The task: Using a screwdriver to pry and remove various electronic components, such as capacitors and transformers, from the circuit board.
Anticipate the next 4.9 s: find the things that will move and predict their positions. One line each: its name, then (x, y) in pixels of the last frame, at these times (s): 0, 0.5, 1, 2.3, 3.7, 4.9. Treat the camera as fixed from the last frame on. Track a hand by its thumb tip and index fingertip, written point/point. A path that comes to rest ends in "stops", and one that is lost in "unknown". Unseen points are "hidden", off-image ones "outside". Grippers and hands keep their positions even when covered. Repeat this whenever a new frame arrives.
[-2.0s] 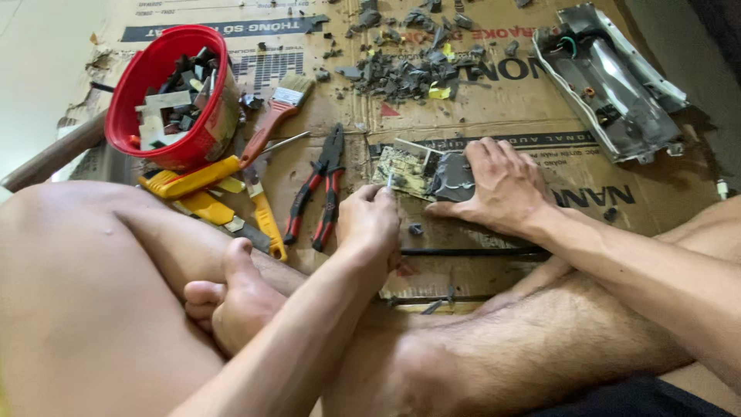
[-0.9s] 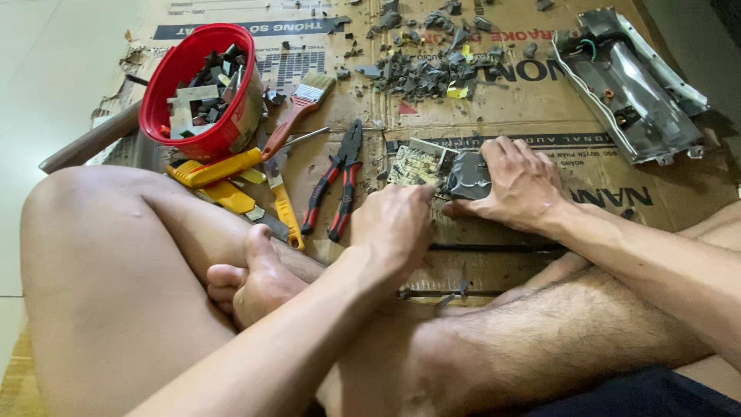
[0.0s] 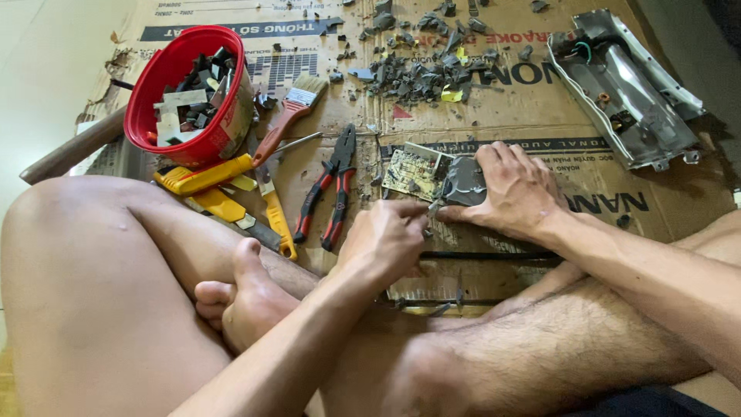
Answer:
screwdriver with amber handle: (428, 213) (424, 207) (427, 212) (430, 214) (403, 219) hidden
left hand: (428, 223)/(440, 216) (423, 198)/(429, 196) (421, 214)/(430, 207) (422, 225)/(433, 216) (415, 236)/(425, 243) (456, 221)/(452, 233)
right hand: (443, 213)/(479, 164) (452, 211)/(479, 166) (446, 217)/(480, 168) (447, 216)/(480, 169) (442, 191)/(479, 173) (466, 198)/(480, 164)

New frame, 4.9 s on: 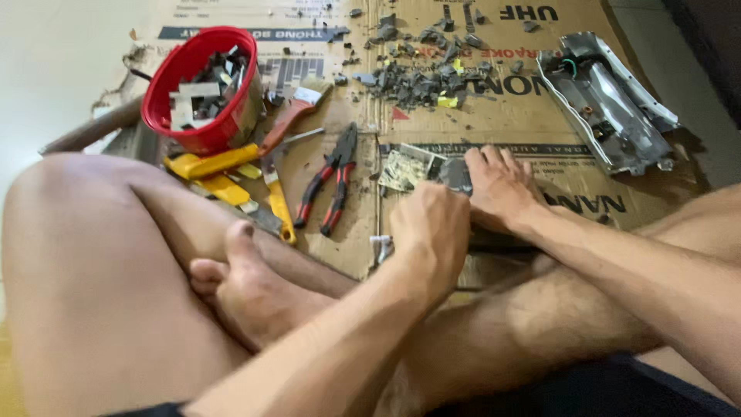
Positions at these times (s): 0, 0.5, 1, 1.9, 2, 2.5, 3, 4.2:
screwdriver with amber handle: hidden (428, 213) (432, 206) (429, 201) (429, 200) (428, 198) (415, 203) (426, 207)
left hand: (449, 216)/(445, 229) (425, 225)/(428, 226) (429, 230)/(427, 210) (421, 213)/(427, 216) (422, 220)/(423, 219) (413, 221)/(425, 221) (413, 216)/(422, 226) (410, 234)/(417, 230)
right hand: (460, 198)/(473, 167) (436, 213)/(468, 167) (445, 210)/(470, 165) (454, 214)/(468, 170) (452, 215)/(468, 170) (449, 218)/(467, 172) (447, 212)/(468, 170) (440, 215)/(469, 170)

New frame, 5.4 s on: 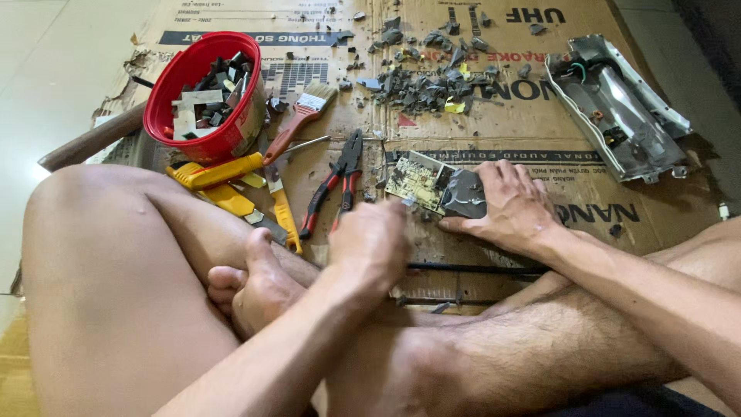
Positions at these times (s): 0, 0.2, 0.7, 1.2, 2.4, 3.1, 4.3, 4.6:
circuit board with grey potting compound: (464, 193) (464, 193) (466, 194) (462, 193) (461, 209) (458, 202) stops
screwdriver with amber handle: (404, 205) (399, 204) (400, 199) (427, 214) hidden (435, 158) hidden hidden
left hand: (396, 220)/(405, 229) (389, 229)/(395, 237) (394, 214)/(397, 223) (417, 227)/(423, 229) (445, 159)/(433, 166) (424, 168)/(428, 170) (425, 214)/(422, 215) (426, 221)/(422, 209)
right hand: (457, 229)/(476, 172) (458, 230)/(477, 174) (453, 225)/(477, 172) (452, 223)/(477, 174) (436, 224)/(469, 178) (430, 232)/(466, 181) (436, 226)/(465, 182) (439, 228)/(467, 186)

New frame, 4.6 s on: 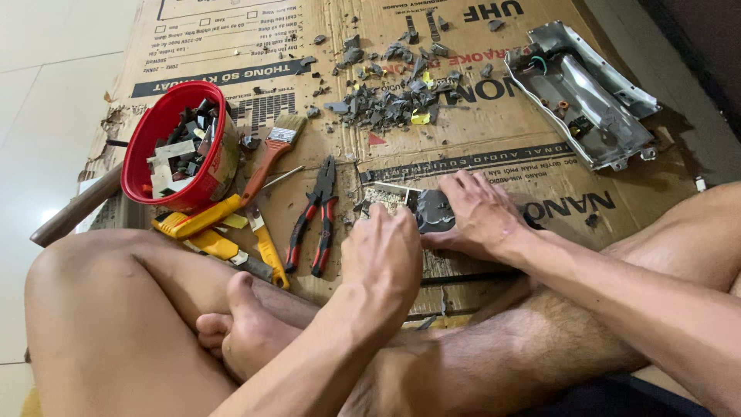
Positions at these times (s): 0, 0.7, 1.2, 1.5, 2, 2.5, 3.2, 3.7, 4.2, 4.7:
circuit board with grey potting compound: (437, 212) (436, 213) (435, 214) (441, 215) (487, 171) (479, 183) (471, 191) (453, 212) (445, 221) (444, 218)
screwdriver with amber handle: hidden (392, 216) (362, 227) (342, 234) (308, 258) (308, 258) (308, 258) (330, 264) (388, 239) hidden
paintbrush with orange handle: (272, 152) (272, 152) (272, 152) (272, 152) (278, 146) (320, 134) (410, 180) (295, 162) stops
left hand: (398, 244)/(395, 231) (387, 214)/(393, 209) (395, 244)/(395, 241) (344, 240)/(347, 246) (306, 213)/(299, 199) (307, 166)/(305, 174) (396, 210)/(380, 224) (345, 263)/(343, 258) (397, 241)/(395, 248) (398, 228)/(390, 233)
right hand: (419, 242)/(443, 196) (419, 245)/(441, 197) (417, 248)/(438, 194) (430, 244)/(451, 198) (475, 201)/(509, 176) (462, 191)/(486, 182) (452, 203)/(472, 200) (439, 192)/(470, 201) (424, 248)/(450, 211) (419, 252)/(454, 214)

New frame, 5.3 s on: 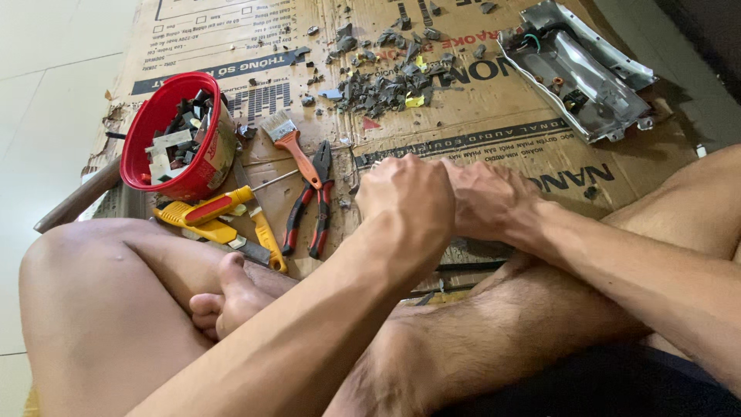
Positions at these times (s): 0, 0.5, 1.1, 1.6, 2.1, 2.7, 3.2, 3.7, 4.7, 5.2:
screwdriver with amber handle: hidden (388, 195) (388, 187) (388, 182) (356, 200) (366, 200) (373, 201) (375, 194) (385, 203) (398, 208)
left hand: (429, 192)/(412, 208) (388, 195)/(400, 197) (393, 225)/(394, 228) (388, 177)/(397, 175) (365, 210)/(380, 217) (375, 200)/(373, 207) (381, 229)/(379, 233) (381, 204)/(390, 217) (378, 224)/(388, 210) (420, 215)/(429, 228)
right hand: (430, 221)/(455, 200) (415, 238)/(448, 184) (415, 233)/(447, 193) (422, 225)/(444, 184) (408, 227)/(433, 179) (413, 233)/(426, 180) (412, 232)/(427, 175) (412, 225)/(425, 180) (413, 229)/(428, 181) (431, 209)/(437, 181)

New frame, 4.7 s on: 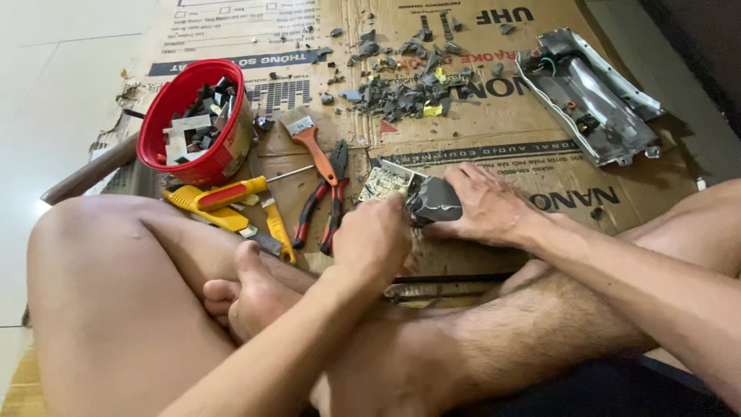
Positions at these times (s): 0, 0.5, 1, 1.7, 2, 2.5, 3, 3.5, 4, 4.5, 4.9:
circuit board with grey potting compound: (438, 199) (434, 198) (440, 198) (437, 214) (435, 215) (440, 215) (427, 215) (433, 208) (433, 209) (445, 210) (438, 208)
screwdriver with amber handle: (409, 200) (418, 208) (401, 215) (407, 212) (390, 207) (396, 203) (401, 200) (407, 196) (404, 205) stops
left hand: (391, 223)/(401, 211) (431, 218)/(438, 232) (404, 219)/(403, 239) (408, 239)/(410, 232) (394, 245)/(394, 249) (413, 211)/(408, 211) (435, 205)/(428, 223) (411, 211)/(409, 201) (400, 216)/(408, 223) (422, 184)/(410, 206) (407, 227)/(412, 223)
right hand: (424, 231)/(442, 185) (441, 214)/(448, 187) (430, 222)/(452, 180) (430, 250)/(434, 190) (430, 249)/(434, 194) (436, 250)/(437, 197) (460, 220)/(445, 191) (424, 239)/(435, 196) (418, 233)/(430, 194) (430, 241)/(437, 200) (431, 230)/(437, 196)

